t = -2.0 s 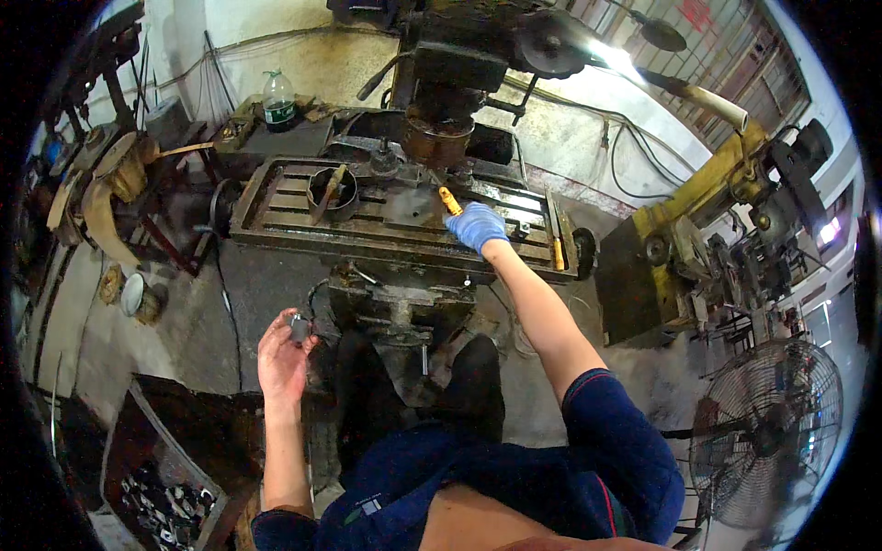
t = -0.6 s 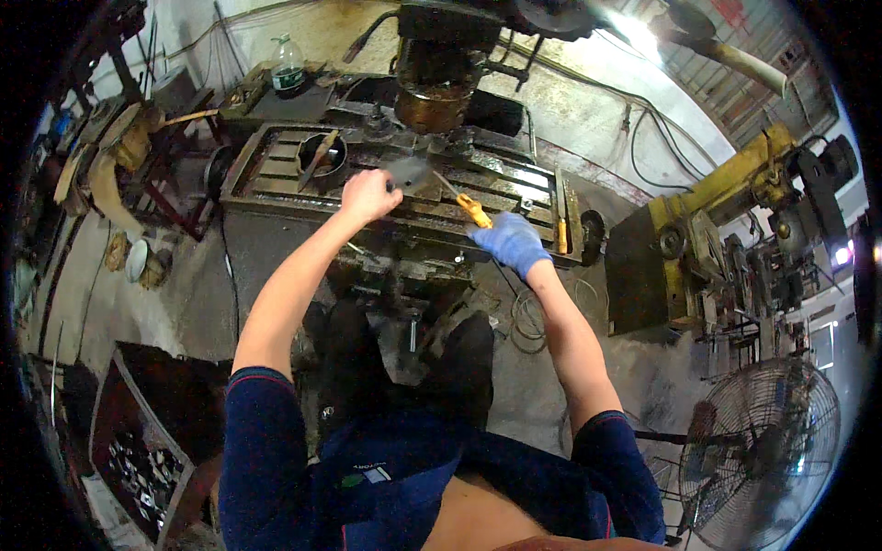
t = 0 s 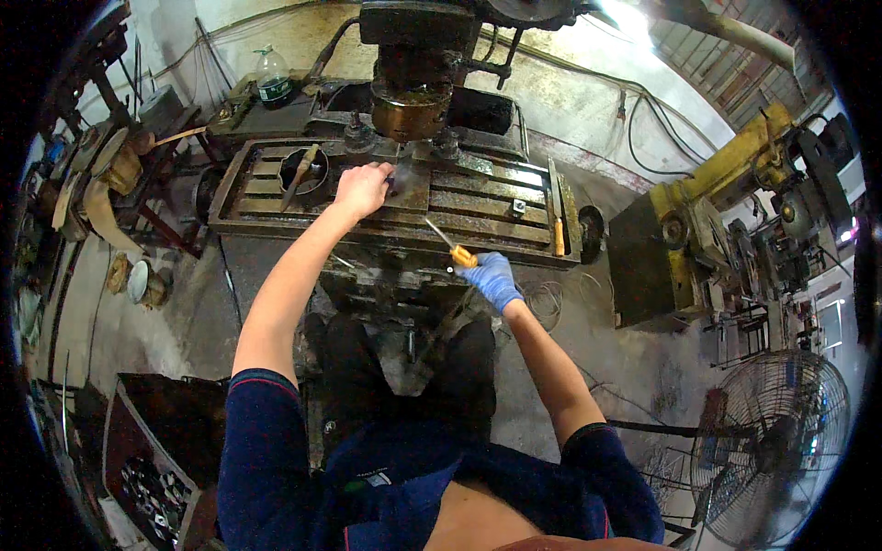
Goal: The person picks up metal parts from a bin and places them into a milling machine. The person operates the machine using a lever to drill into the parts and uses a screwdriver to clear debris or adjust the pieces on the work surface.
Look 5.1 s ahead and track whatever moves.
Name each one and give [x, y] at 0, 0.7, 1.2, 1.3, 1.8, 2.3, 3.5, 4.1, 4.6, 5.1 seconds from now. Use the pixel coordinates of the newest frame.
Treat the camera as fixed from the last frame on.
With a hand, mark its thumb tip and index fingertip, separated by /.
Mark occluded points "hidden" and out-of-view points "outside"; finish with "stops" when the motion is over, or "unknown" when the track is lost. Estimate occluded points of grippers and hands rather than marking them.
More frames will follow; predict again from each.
long machine feed lever with pale grip: [717, 25] [717, 25] [675, 42] [654, 70] [623, 92] [630, 113] [627, 119] [657, 111] [654, 81] [688, 66]
small metal block part: [390, 176] [406, 155] [398, 155] [401, 156] [402, 156] [403, 158] hidden hidden hidden hidden
left hand: [385, 186]/[387, 172] [403, 162]/[399, 153] [397, 161]/[386, 150] [400, 161]/[389, 150] [401, 161]/[389, 151] [341, 181]/[337, 174] [127, 464]/[121, 459] [130, 464]/[128, 462] [136, 461]/[130, 458] [94, 446]/[87, 430]
right hand: [456, 269]/[463, 264] [576, 269]/[578, 262] [801, 126]/[778, 92] [782, 172]/[754, 132] [723, 210]/[698, 191] [703, 216]/[672, 190] [664, 176]/[666, 167] [709, 164]/[703, 144] [736, 161]/[720, 135] [543, 252]/[544, 241]

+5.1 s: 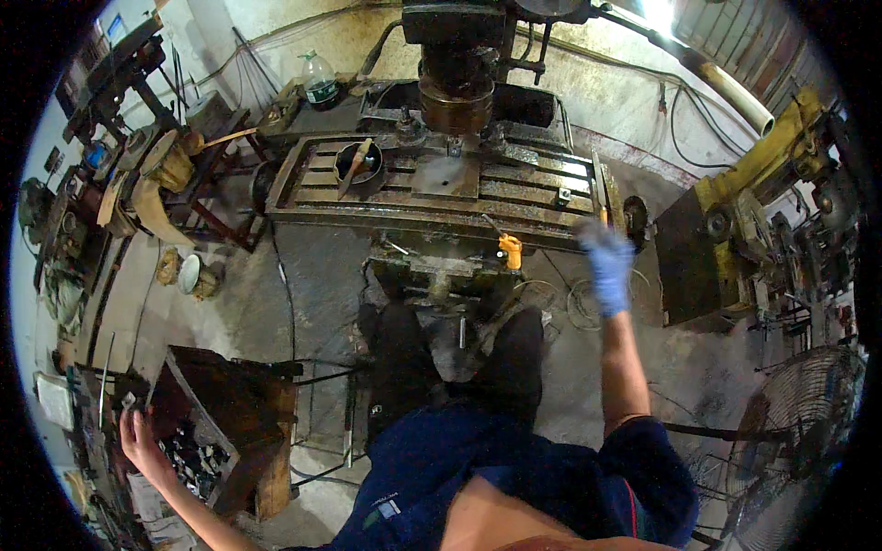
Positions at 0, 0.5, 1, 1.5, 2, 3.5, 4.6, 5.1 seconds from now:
yellow air blow gun with metal nozzle: [509, 245] [512, 240] [461, 305] [473, 272] [477, 171] [500, 231] [506, 248] [506, 248]
long machine feed lever with pale grip: [689, 58] [689, 58] [689, 58] [689, 58] [689, 58] [689, 58] [689, 58] [667, 54]
small metal block part: [131, 402] [319, 289] [326, 273] [325, 292] [334, 305] [412, 272] [446, 145] [444, 146]
left hand: [135, 415]/[128, 402] [327, 273]/[333, 254] [356, 271]/[354, 254] [344, 293]/[337, 281] [330, 301]/[335, 292] [395, 278]/[391, 275] [448, 155]/[436, 148] [448, 155]/[432, 149]
right hand: [583, 235]/[584, 225] [497, 262]/[506, 260] [472, 328]/[486, 308] [484, 305]/[508, 302] [487, 193]/[496, 192] [499, 249]/[506, 243] [635, 276]/[640, 263] [771, 109]/[749, 81]

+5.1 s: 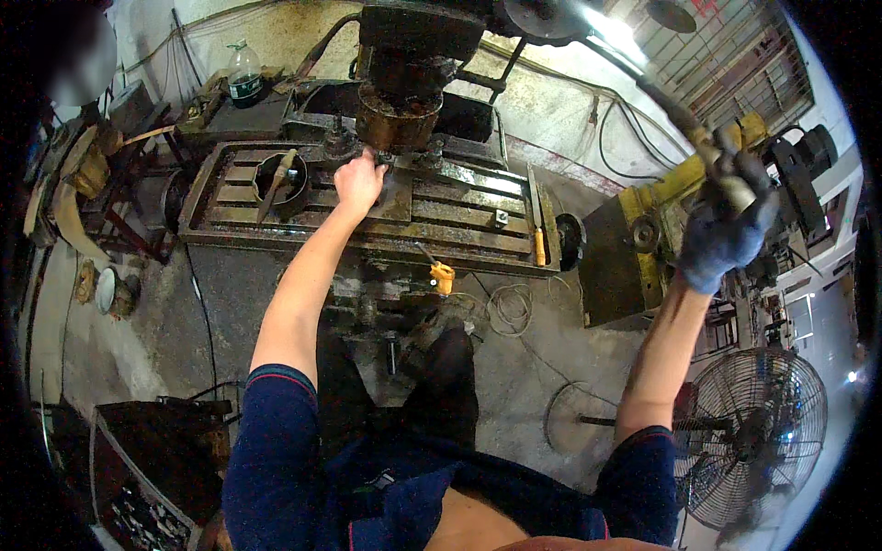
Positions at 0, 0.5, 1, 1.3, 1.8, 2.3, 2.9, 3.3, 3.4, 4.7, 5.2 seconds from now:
yellow air blow gun with metal nozzle: [441, 273] [441, 273] [441, 273] [441, 273] [441, 273] [441, 273] [441, 273] [441, 273] [441, 273] [545, 273] [472, 299]
long machine feed lever with pale grip: [679, 116] [642, 129] [633, 137] [626, 142] [613, 144] [635, 154] [646, 127] [657, 110] [655, 106] [692, 73] [692, 73]
left hand: [381, 168]/[364, 161] [382, 169]/[367, 163] [348, 194]/[340, 188] [344, 191]/[337, 185] [346, 184]/[340, 174] [108, 368]/[96, 340] [130, 493]/[122, 486] [138, 496]/[130, 486] [138, 494]/[130, 484] [261, 341]/[267, 335] [262, 336]/[263, 326]
right hand: [761, 184]/[744, 151] [717, 224]/[686, 200] [699, 230]/[668, 207] [684, 235]/[656, 213] [659, 234]/[636, 218] [664, 212]/[659, 189] [712, 210]/[703, 170] [716, 185]/[719, 155] [720, 190]/[725, 159] [515, 284]/[523, 283] [471, 330]/[479, 314]

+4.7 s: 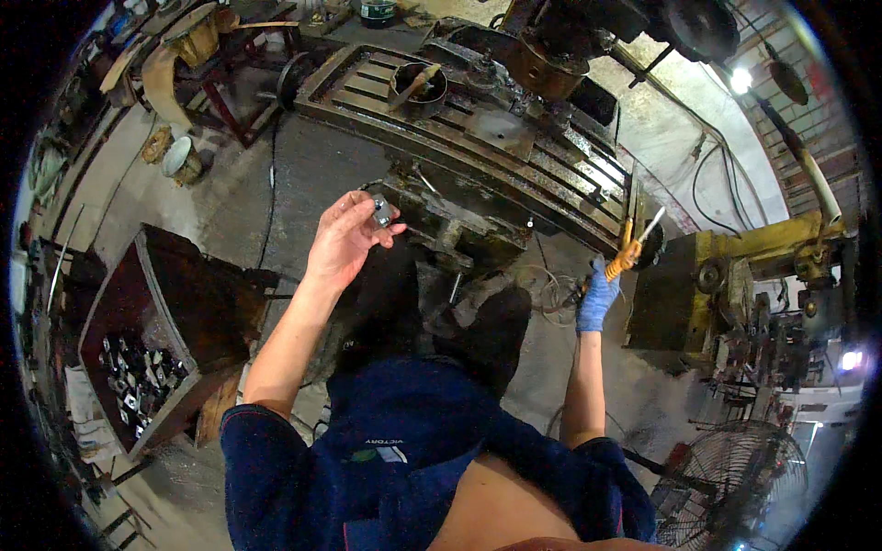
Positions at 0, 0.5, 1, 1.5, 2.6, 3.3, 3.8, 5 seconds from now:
yellow air blow gun with metal nozzle: [627, 256] [563, 249] [429, 278] [535, 165] [546, 212] [539, 219] stops
long machine feed lever with pale grip: [786, 134] [786, 134] [786, 134] [786, 134] [786, 134] [786, 134] [786, 134] [750, 143]
small metal block part: [382, 212] [364, 212] [369, 221] [345, 238] [447, 195] [502, 123] [515, 106] [512, 105]
left hand: [365, 205]/[370, 203] [359, 208]/[363, 200] [359, 209]/[362, 214] [341, 216]/[342, 223] [440, 184]/[435, 186] [491, 130]/[491, 120] [510, 114]/[505, 104] [507, 111]/[497, 101]
right hand: [597, 258]/[603, 261] [551, 279]/[561, 268] [438, 303]/[467, 298] [532, 192]/[551, 198] [541, 241]/[547, 243] [553, 282]/[554, 283] [590, 329]/[592, 330] [786, 241]/[775, 223]

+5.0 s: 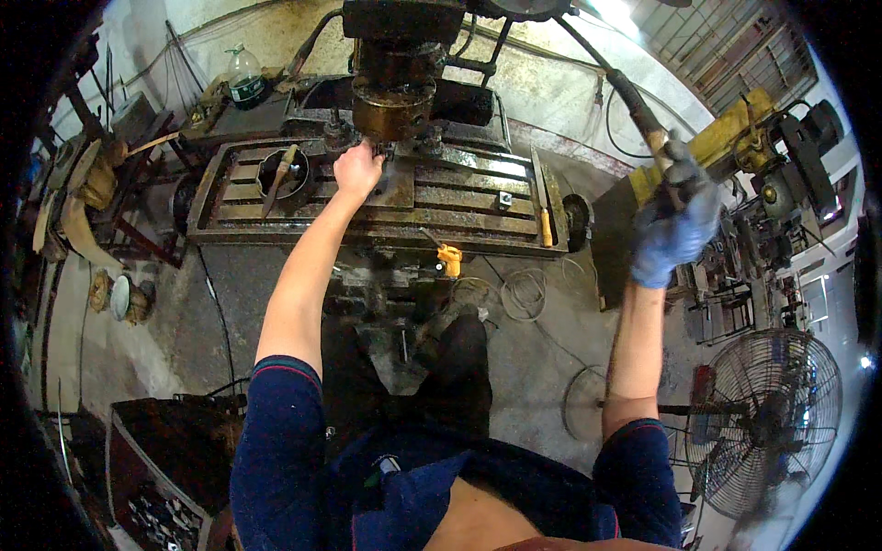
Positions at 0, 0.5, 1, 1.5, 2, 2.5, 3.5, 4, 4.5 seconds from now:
long machine feed lever with pale grip: [630, 98] [637, 102] [633, 92] [629, 96] [619, 108] [605, 112] [614, 100] [670, 103] hidden
wooden-handled oil brush: [278, 179] [278, 179] [269, 180] [354, 159] [362, 164] [363, 178] [365, 169] [370, 160] [319, 163]
left hand: [381, 159]/[369, 153] [335, 170]/[325, 157] [258, 190]/[256, 183] [342, 160]/[339, 156] [349, 169]/[348, 164] [340, 186]/[340, 181] [343, 185]/[344, 180] [353, 172]/[353, 167] [303, 183]/[302, 172]
right hand: [715, 188]/[694, 172] [705, 201]/[686, 181] [711, 187]/[692, 172] [707, 197]/[680, 191] [687, 205]/[659, 183] [662, 211]/[636, 202] [677, 183]/[664, 168] [752, 145]/[728, 122] [788, 89]/[776, 72]

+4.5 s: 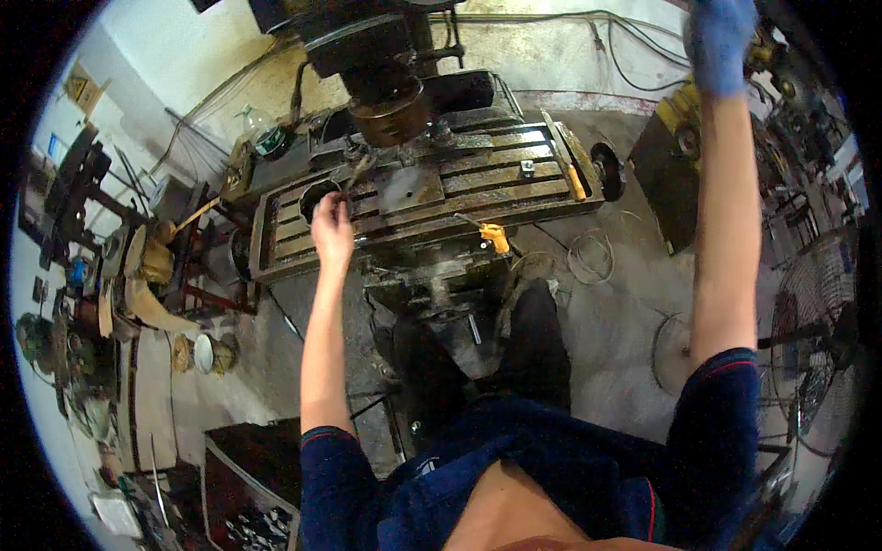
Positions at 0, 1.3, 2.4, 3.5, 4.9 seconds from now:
yellow air blow gun with metal nozzle: [492, 233] [476, 215] [456, 319] [445, 332] [489, 203]
wooden-handled oil brush: [350, 183] [319, 209] stops
left hand: [341, 204]/[338, 195] [364, 331]/[356, 322] [388, 304]/[398, 299] [233, 518]/[228, 520] [385, 257]/[384, 259]

